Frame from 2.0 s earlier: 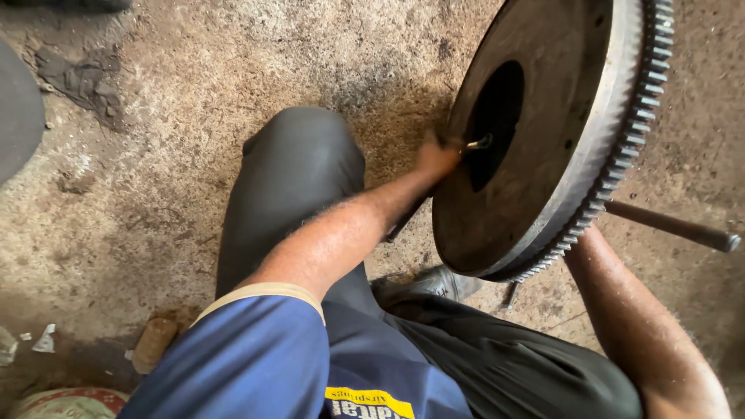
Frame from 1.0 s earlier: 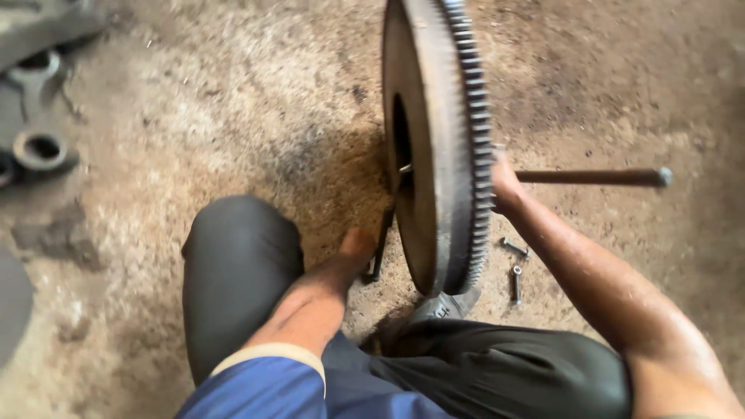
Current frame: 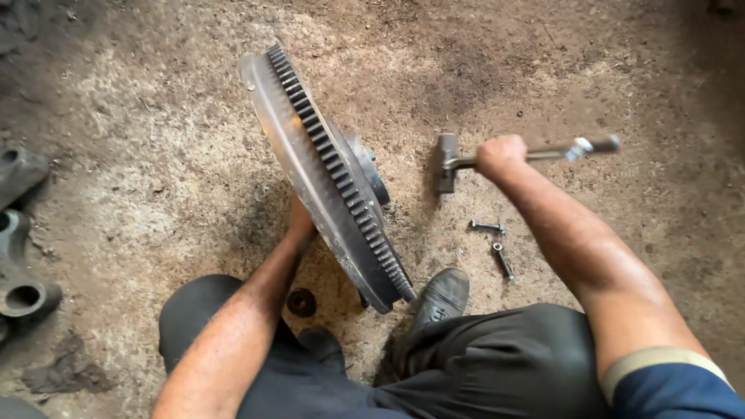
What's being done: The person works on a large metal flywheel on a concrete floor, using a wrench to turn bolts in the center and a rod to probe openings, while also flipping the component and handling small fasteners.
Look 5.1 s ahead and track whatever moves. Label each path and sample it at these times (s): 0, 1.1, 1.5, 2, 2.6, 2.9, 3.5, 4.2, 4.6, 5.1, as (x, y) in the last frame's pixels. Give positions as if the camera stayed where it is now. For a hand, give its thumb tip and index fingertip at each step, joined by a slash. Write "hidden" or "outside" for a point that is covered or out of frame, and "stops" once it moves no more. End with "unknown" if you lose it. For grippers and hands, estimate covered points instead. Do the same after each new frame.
silver offset ring wrench: (547, 152) (395, 175) (408, 214) (434, 148) (475, 137) (440, 191) (393, 187) (411, 195) (382, 116) (332, 117)
small sledgehammer: (501, 158) (553, 160) stops
right hand: (483, 158)/(490, 159) (409, 189)/(407, 184) (407, 199)/(406, 191) (433, 170)/(429, 155) (462, 161)/(460, 170) (428, 183)/(426, 192) (405, 198)/(396, 174) (392, 180)/(384, 172) (378, 125)/(374, 126) (334, 130)/(346, 133)

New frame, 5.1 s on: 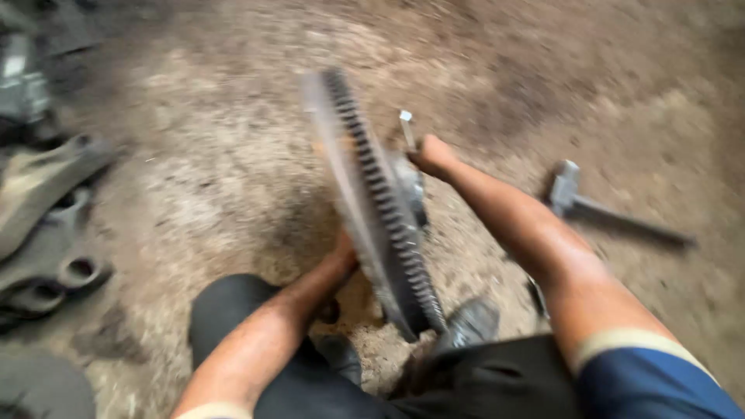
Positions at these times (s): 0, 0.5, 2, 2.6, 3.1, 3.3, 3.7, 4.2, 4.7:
silver offset ring wrench: (411, 142) (468, 170) (449, 160) (499, 248) (492, 233) (445, 123) (478, 155) (506, 241) (489, 258)
right hand: (411, 154)/(420, 159) (461, 175)/(473, 187) (445, 171)/(455, 180) (480, 231)/(477, 216) (468, 213)/(463, 222) (440, 138)/(450, 154) (469, 156)/(471, 169) (486, 227)/(490, 221) (475, 244)/(478, 230)

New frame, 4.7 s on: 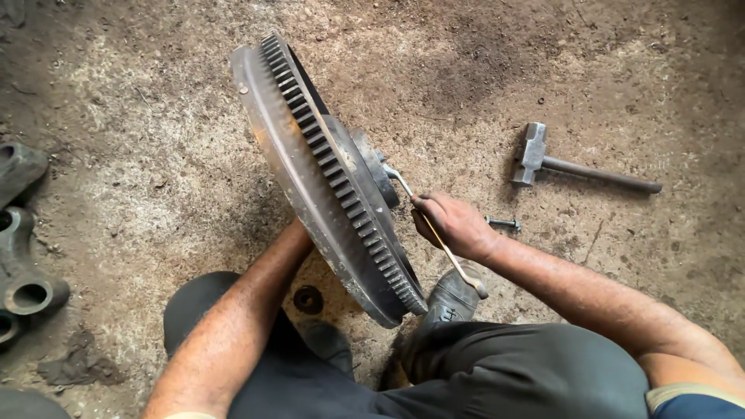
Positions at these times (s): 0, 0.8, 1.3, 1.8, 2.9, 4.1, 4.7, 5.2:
silver offset ring wrench: (432, 228) (378, 122) (377, 92) (439, 123) (437, 231) (425, 179) (418, 125) (444, 215)
right hand: (415, 215)/(415, 200) (372, 129)/(385, 142) (380, 116)/(394, 127) (420, 143)/(425, 151) (427, 227)/(415, 197) (404, 179)/(403, 179) (415, 131)/(420, 143) (424, 197)/(415, 179)

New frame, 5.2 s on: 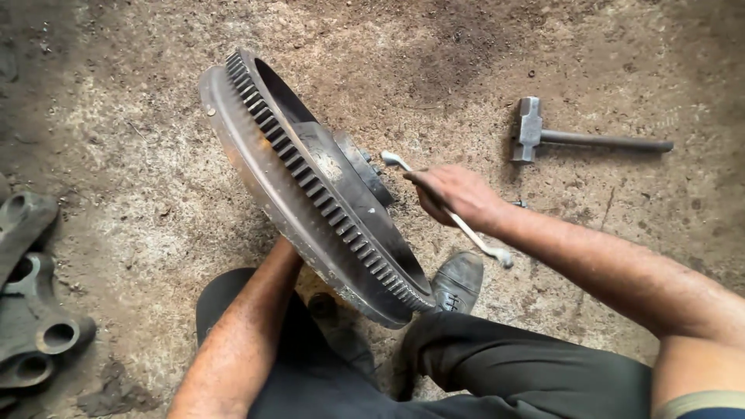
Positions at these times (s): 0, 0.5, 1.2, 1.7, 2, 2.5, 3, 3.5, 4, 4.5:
silver offset ring wrench: (442, 207) (429, 206) (368, 111) (450, 184) (445, 211) (438, 215) (435, 219) (416, 168) (388, 139) (353, 136)
right hand: (422, 191)/(411, 174) (405, 186)/(399, 170) (366, 120)/(379, 127) (418, 169)/(418, 170) (421, 199)/(418, 183) (426, 209)/(412, 183) (424, 214)/(407, 185) (400, 159)/(404, 168) (378, 152)/(376, 149) (343, 64)/(351, 116)

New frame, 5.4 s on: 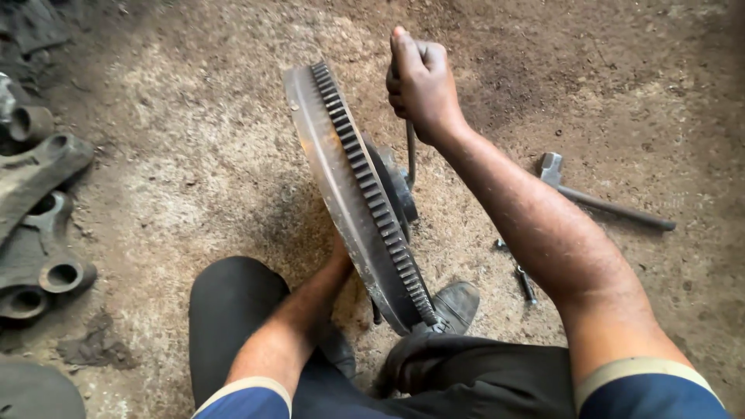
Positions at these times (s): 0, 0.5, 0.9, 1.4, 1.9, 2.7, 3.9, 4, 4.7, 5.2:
large toothed metal flywheel: (360, 199) (357, 188) (362, 178) (360, 206) (350, 198) (337, 210) (342, 204) (338, 205) (346, 210) (344, 200)
silver offset ring wrench: (409, 122) (397, 114) (404, 105) (406, 130) (455, 159) (441, 227) (435, 236) (433, 237) (423, 233) (425, 238)
wrench with dark pipe handle: (376, 312) (373, 297) (370, 290) hidden hidden hidden hidden hidden hidden hidden
left hand: (370, 222)/(368, 214) (376, 261)/(373, 255) (376, 261)/(371, 254) (388, 262)/(392, 254) (376, 268)/(373, 258) (390, 262)/(400, 258) (391, 271)/(403, 268) (391, 273)/(403, 271) (396, 265)/(406, 261) (380, 265)/(390, 261)
right hand: (398, 32)/(405, 77) (386, 21)/(397, 70) (400, 20)/(404, 54) (386, 38)/(391, 70) (473, 100)/(463, 121) (445, 241)/(444, 233) (441, 242)/(427, 249) (437, 239)/(430, 256) (427, 234)/(434, 260) (429, 243)/(442, 278)

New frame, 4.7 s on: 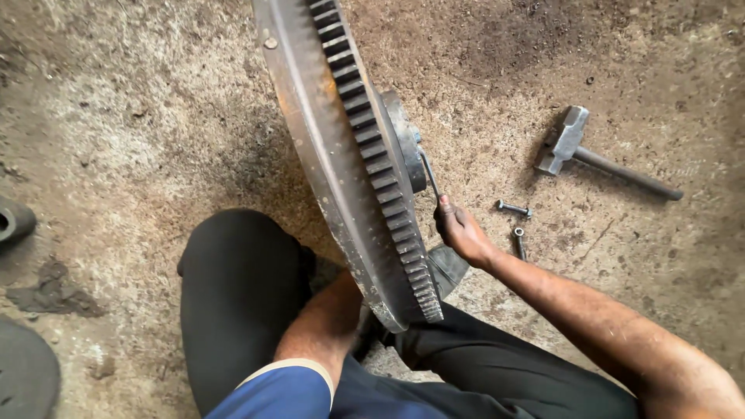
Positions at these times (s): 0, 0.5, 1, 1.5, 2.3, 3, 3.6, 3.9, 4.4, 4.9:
large toothed metal flywheel: (347, 151) (346, 140) (407, 132) (347, 102) (341, 99) (345, 70) (342, 97) (338, 102) (360, 105) (355, 127)
silver offset ring wrench: (438, 196) (442, 202) (480, 218) (453, 176) outside outside (334, 22) (327, 24) (339, 11) (330, 39)
wrench with dark pipe handle: hidden hidden (197, 164) (278, 29) (261, 157) (314, 98) (318, 103) (334, 99) hidden hidden
left hand: (395, 223)/(406, 221) (377, 221)/(389, 217) (235, 155)/(264, 156) (315, 106)/(326, 117) (252, 115)/(272, 133) (314, 105)/(310, 81) (314, 102)/(316, 86) (328, 95)/(330, 84) (338, 101)/(327, 79) (339, 117)/(333, 96)
right hand: (442, 198)/(444, 227) (446, 210)/(451, 251) (473, 211)/(478, 248) (441, 183)/(449, 201) (369, 25)/(368, 44) (330, 45)/(356, 38) (326, 72)/(349, 78) (320, 74)/(340, 71) (330, 72)/(348, 64) (323, 95)/(342, 72)

